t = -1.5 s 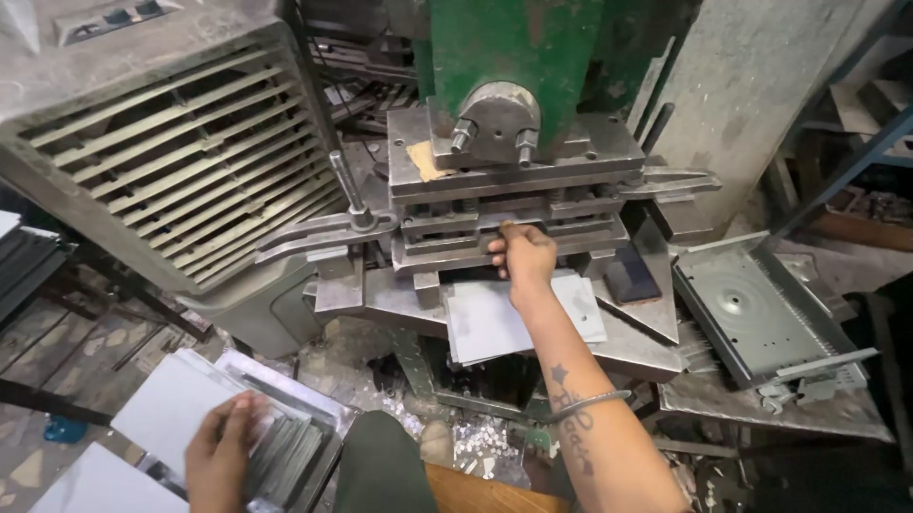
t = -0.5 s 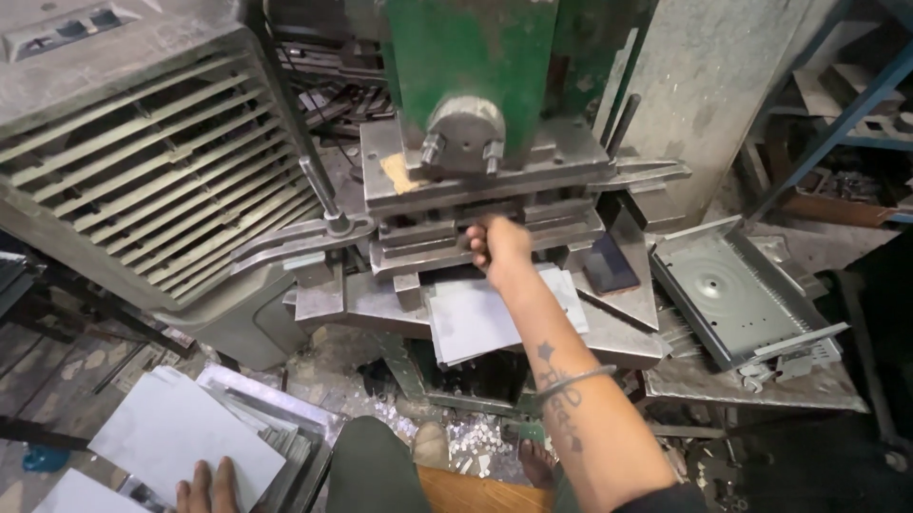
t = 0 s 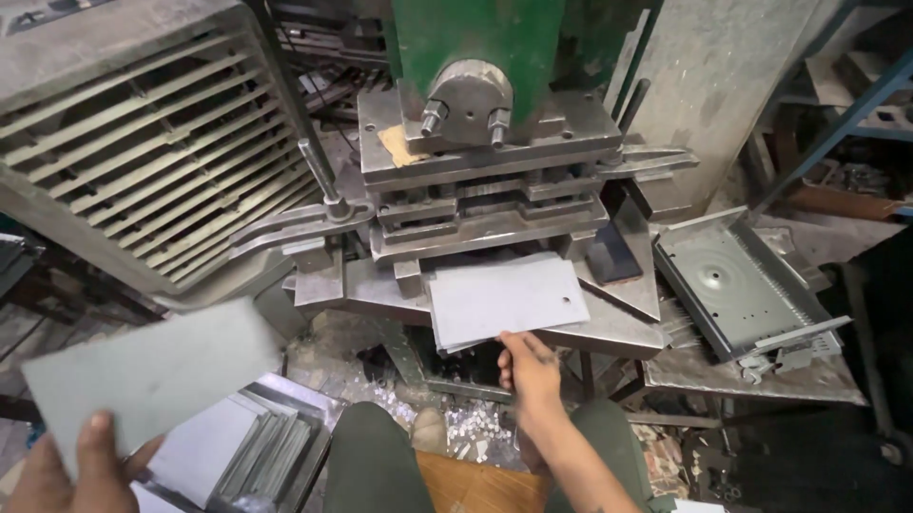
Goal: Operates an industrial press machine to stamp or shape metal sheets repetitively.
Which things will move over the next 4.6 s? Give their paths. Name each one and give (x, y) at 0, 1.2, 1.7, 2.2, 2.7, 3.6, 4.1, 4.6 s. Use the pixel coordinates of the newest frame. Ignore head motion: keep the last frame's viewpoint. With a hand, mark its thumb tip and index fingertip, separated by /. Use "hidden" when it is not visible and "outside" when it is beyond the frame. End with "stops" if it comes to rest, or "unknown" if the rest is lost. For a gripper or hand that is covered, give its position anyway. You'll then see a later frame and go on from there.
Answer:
grey rectangular metal sheet: (150, 379) (480, 212) (489, 212) (486, 210) (505, 306) stops
grey rectangular metal sheet: (200, 449) (200, 449) (200, 449) (175, 439) (145, 412) (473, 219) (472, 229) (465, 215)
left hand: (101, 423)/(108, 418) (341, 309)/(355, 303) (283, 449)/(198, 424) (249, 484)/(225, 458) (142, 452)/(137, 441) (375, 321)/(395, 312) (264, 426)/(284, 414) (298, 431)/(316, 420)
right hand: (505, 334)/(499, 341) (479, 218)/(478, 218) (494, 213)/(481, 223) (490, 216)/(484, 218) (508, 334)/(501, 349) (468, 230)/(462, 240) (482, 249)/(480, 257) (477, 226)/(471, 224)

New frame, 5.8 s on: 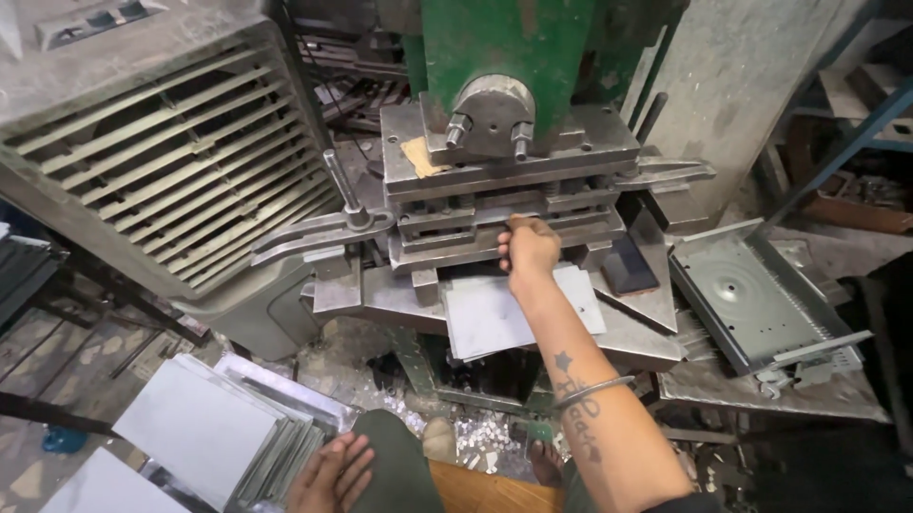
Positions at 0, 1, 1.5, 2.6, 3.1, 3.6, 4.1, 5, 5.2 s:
grey rectangular metal sheet: (508, 217) (512, 221) (528, 306) (516, 316) (516, 316) (516, 316) (516, 316) (516, 316) hidden
grey rectangular metal sheet: (195, 432) (195, 432) (195, 432) (508, 253) (497, 226) (508, 222) (510, 221) (512, 244) (520, 306)
left hand: (331, 452)/(349, 439) (342, 461)/(358, 451) (281, 437)/(217, 417) (425, 254)/(433, 260) (386, 355)/(403, 349) (329, 441)/(347, 431) (335, 448)/(355, 440) (324, 460)/(338, 451) (259, 436)/(251, 431)
right hand: (517, 221)/(511, 217) (510, 222)/(503, 222) (525, 340)/(515, 343) (508, 282)/(498, 284) (499, 239)/(495, 239) (489, 232)/(482, 234) (516, 223)/(505, 223) (517, 272)/(509, 272) (526, 339)/(517, 342)

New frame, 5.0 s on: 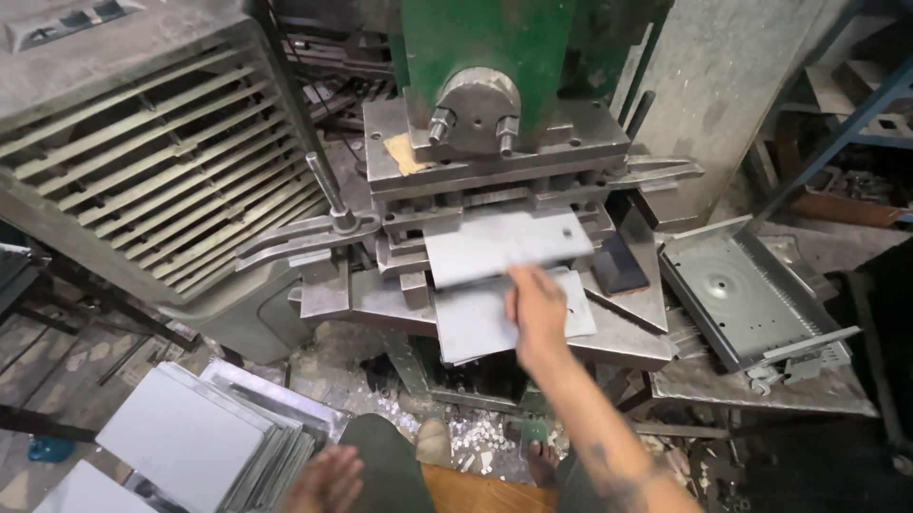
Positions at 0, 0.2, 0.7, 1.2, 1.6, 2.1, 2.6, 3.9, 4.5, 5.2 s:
grey rectangular metal sheet: (508, 244) (516, 305) (513, 315) (513, 315) (513, 315) (513, 315) (513, 315) hidden hidden hidden
grey rectangular metal sheet: (181, 440) (181, 440) (197, 436) (344, 345) (501, 250) (496, 222) (506, 225) (515, 315) stops
grey rectangular metal sheet: hidden hidden hidden (184, 429) (184, 429) (184, 429) (184, 429) (348, 311) (507, 221) (497, 225)
left hand: (322, 460)/(336, 451) (257, 436)/(249, 431) (272, 492)/(255, 447) (254, 382)/(273, 385) (427, 243)/(438, 251) (364, 344)/(381, 330) (271, 424)/(211, 413) (268, 360)/(278, 349) (409, 321)/(429, 313) (242, 431)/(192, 433)
right hand: (514, 271)/(505, 271) (523, 338)/(514, 342) (521, 364)/(511, 383) (484, 377)/(471, 375) (509, 271)/(503, 281) (487, 224)/(480, 229) (509, 223)/(499, 229) (503, 351)/(488, 359) (490, 223)/(482, 222) (509, 224)/(495, 233)

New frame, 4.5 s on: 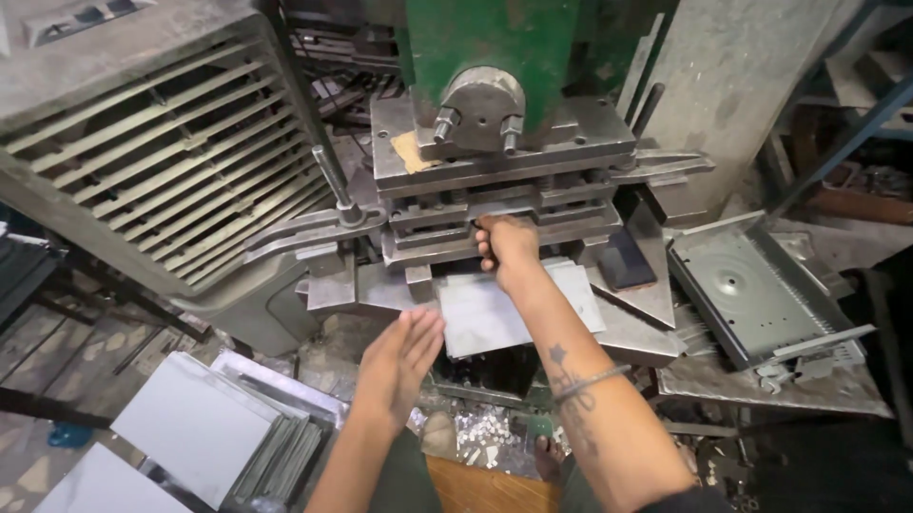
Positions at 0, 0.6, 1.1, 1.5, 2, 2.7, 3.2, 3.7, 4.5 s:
grey rectangular metal sheet: (501, 217) (491, 221) (501, 222) (512, 308) (508, 314) (508, 314) (508, 314) (508, 314) hidden
grey rectangular metal sheet: (194, 427) (194, 427) (197, 429) (167, 394) (504, 255) (487, 218) (493, 219) (499, 215) (505, 307)
grey rectangular metal sheet: hidden hidden hidden (185, 431) (185, 431) (185, 431) (185, 431) (194, 430) (367, 302)
left hand: (403, 318)/(424, 311) (236, 431)/(186, 434) (274, 489)/(218, 450) (154, 440)/(152, 428) (438, 272)/(443, 264) (294, 408)/(312, 395) (287, 458)/(211, 428) (250, 468)/(242, 443) (302, 339)/(308, 329)
right hand: (485, 219)/(477, 219) (504, 220)/(490, 229) (502, 234)/(495, 234) (516, 343)/(507, 351) (507, 294)/(496, 292) (490, 220)/(482, 220) (498, 219)/(489, 224) (496, 213)/(491, 216) (491, 347)/(482, 338)

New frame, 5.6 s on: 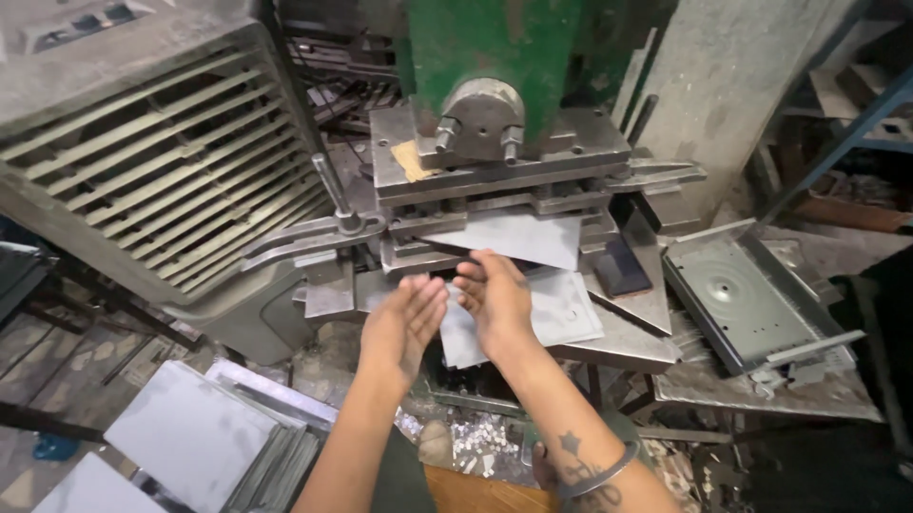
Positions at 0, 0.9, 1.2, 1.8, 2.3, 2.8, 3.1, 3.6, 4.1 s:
grey rectangular metal sheet: (506, 239) (508, 244) (476, 231) (498, 239) (496, 221) (497, 219) (496, 217) (496, 220) (504, 290)
left hand: (402, 279)/(423, 277) (379, 438)/(399, 433) (375, 453)/(393, 448) (380, 464)/(395, 453) (378, 462)/(393, 455) (376, 465)/(393, 457) (378, 466)/(395, 455) (377, 463)/(393, 453) (370, 470)/(392, 454)
right hand: (486, 256)/(477, 254) (520, 271)/(517, 273) (508, 240)/(497, 238) (507, 259)/(506, 258) (489, 232)/(476, 231) (510, 225)/(504, 227) (509, 222)/(500, 230) (509, 222)/(498, 227) (518, 319)/(514, 326)

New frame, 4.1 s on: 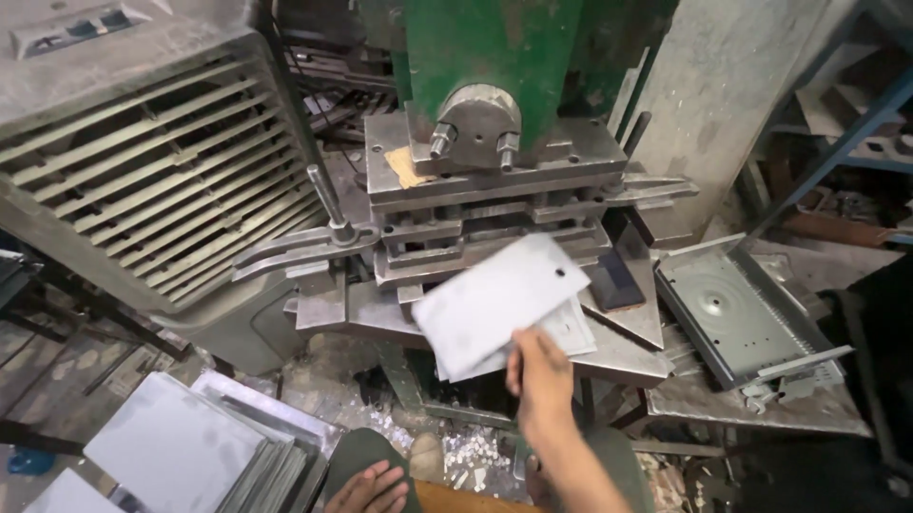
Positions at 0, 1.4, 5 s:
grey rectangular metal sheet: (501, 302) (503, 326) (522, 320)
left hand: (361, 483)/(384, 466) (358, 481)/(382, 463) (489, 413)/(474, 347)
right hand: (513, 331)/(509, 337) (486, 387)/(483, 297) unknown

